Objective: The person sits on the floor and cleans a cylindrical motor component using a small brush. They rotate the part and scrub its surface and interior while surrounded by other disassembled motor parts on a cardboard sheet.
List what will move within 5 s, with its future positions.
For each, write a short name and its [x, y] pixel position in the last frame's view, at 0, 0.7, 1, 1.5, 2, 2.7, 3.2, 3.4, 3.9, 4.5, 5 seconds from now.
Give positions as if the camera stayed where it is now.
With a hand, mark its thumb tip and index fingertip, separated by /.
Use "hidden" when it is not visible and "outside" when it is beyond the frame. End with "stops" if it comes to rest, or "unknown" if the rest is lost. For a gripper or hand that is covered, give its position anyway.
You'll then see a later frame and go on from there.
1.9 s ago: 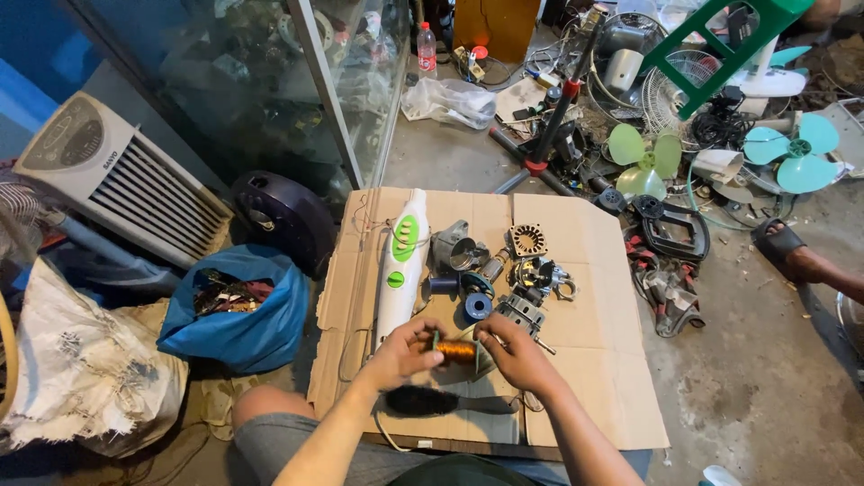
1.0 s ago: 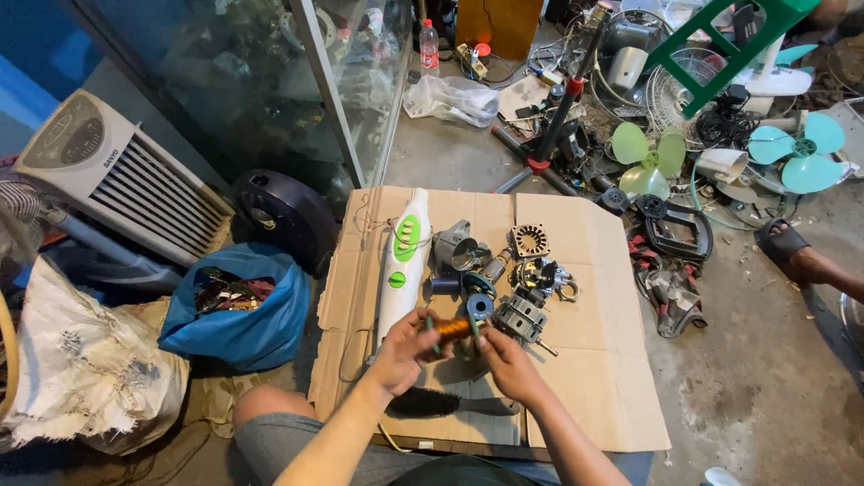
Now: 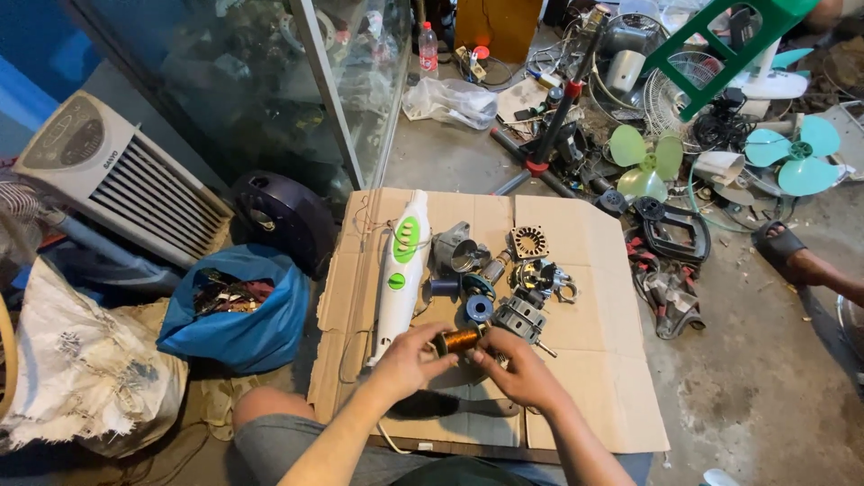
green spool of copper wire: [459, 340] [437, 312] [455, 356] [445, 328] [451, 330] [455, 327] [459, 358] [434, 319] [459, 355] stops
left hand: [449, 363]/[452, 330] [428, 329]/[422, 310] [439, 367]/[448, 332] [442, 348]/[435, 318] [431, 337]/[438, 317] [443, 343]/[439, 317] [440, 358]/[449, 345] [416, 330]/[424, 316] [441, 365]/[446, 342] [447, 374]/[458, 351] [451, 369]/[461, 344]
right hand: [476, 355]/[481, 359] [475, 353]/[465, 353] [481, 351]/[475, 346] [468, 374]/[473, 377] [465, 359]/[463, 368] [469, 366]/[465, 368] [483, 362]/[471, 343] [465, 367]/[469, 368] [486, 342]/[480, 337] [484, 342]/[485, 339] [484, 375]/[487, 372]

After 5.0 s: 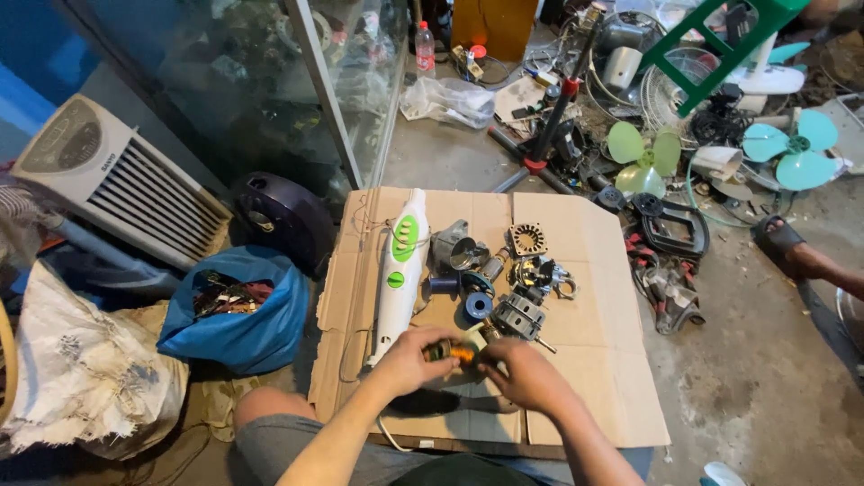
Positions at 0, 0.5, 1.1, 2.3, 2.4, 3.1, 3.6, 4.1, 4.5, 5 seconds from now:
green spool of copper wire: [459, 354] [451, 321] [457, 321] [450, 319] [456, 339] [470, 366] [459, 330] [468, 350] [462, 342] [461, 322]
left hand: [452, 365]/[461, 340] [448, 342]/[440, 323] [455, 342]/[446, 319] [454, 341]/[445, 323] [453, 364]/[447, 325] [457, 380]/[468, 359] [460, 349]/[447, 332] [458, 370]/[468, 327] [456, 369]/[454, 326] [454, 344]/[442, 319]
right hand: [484, 371]/[487, 367] [474, 371]/[472, 369] [480, 378]/[474, 370] [477, 370]/[478, 367] [488, 354]/[485, 351] [495, 361]/[488, 357] [472, 345]/[469, 352] [473, 370]/[483, 361] [481, 355]/[478, 330] [478, 356]/[474, 350]

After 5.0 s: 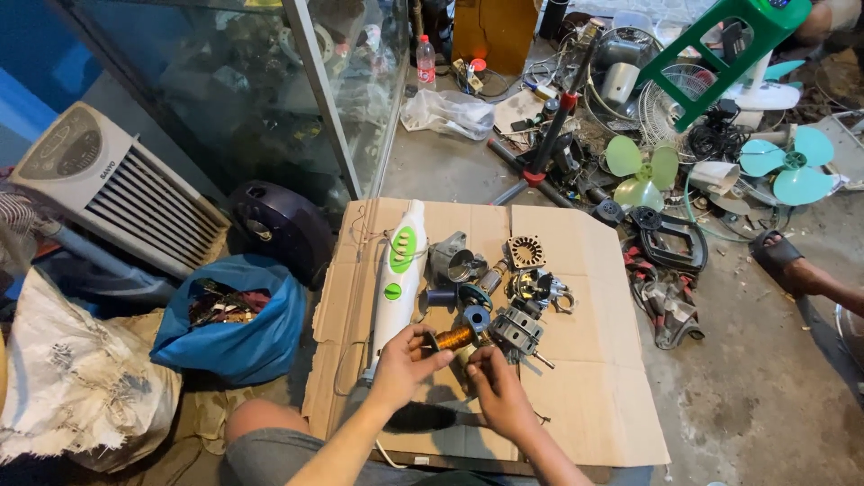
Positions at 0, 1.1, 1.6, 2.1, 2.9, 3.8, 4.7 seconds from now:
green spool of copper wire: [455, 337] [437, 332] [448, 342] [448, 339] [448, 336] [452, 342] [464, 363]
left hand: [448, 360]/[436, 334] [441, 355]/[423, 326] [451, 368]/[432, 339] [437, 336]/[430, 324] [453, 358]/[432, 329] [438, 342]/[440, 332] [456, 376]/[454, 348]
right hand: [473, 371]/[468, 365] [493, 377]/[483, 378] [481, 374]/[478, 377] [481, 383]/[477, 389] [481, 371]/[480, 378] [481, 374]/[481, 377] [488, 360]/[484, 353]

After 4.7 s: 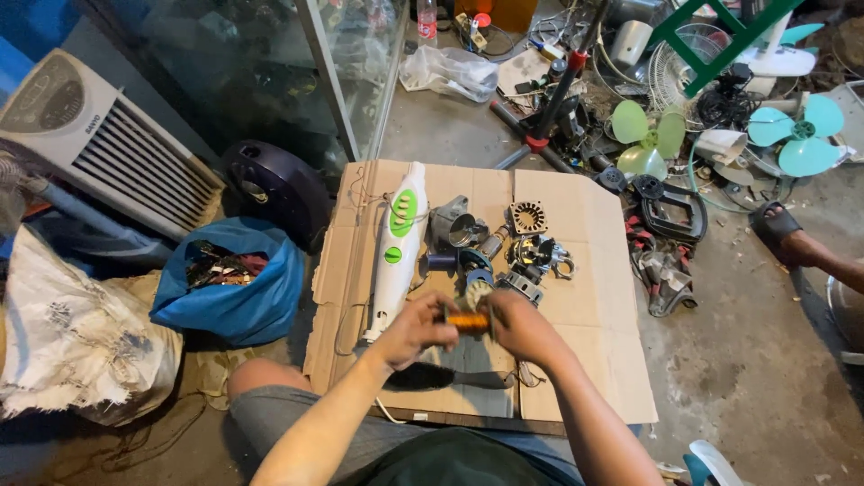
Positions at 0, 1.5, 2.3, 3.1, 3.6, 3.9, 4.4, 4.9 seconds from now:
green spool of copper wire: [466, 321] [447, 295] [445, 304] [455, 332] [453, 340] [443, 295] [453, 316] [458, 335]
cream plastic spool: [478, 297] [465, 325] [471, 338] [464, 317] stops
left hand: [458, 334]/[456, 307] [453, 311]/[437, 295] [438, 308]/[435, 294] [448, 337]/[444, 317] [443, 331]/[441, 321] [431, 288]/[433, 287] [443, 305]/[444, 302] [453, 331]/[454, 325]
right hand: [490, 319]/[486, 312] [483, 311]/[477, 310] [480, 308]/[476, 311] [482, 299]/[476, 302] [483, 298]/[477, 299] [470, 335]/[466, 335] [478, 342]/[470, 342] [481, 322]/[478, 319]

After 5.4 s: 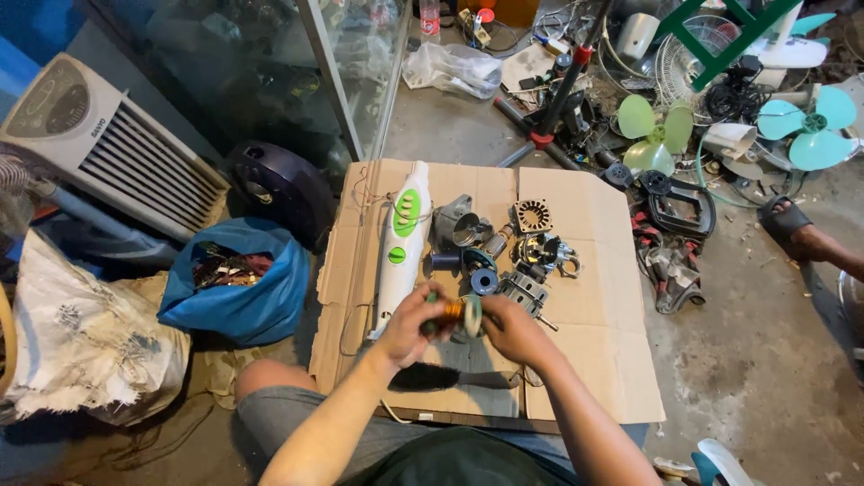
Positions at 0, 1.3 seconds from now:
green spool of copper wire: [452, 312] [459, 332]
left hand: [444, 299]/[446, 294] [455, 338]/[454, 322]
right hand: [482, 318]/[470, 313] [489, 300]/[484, 296]

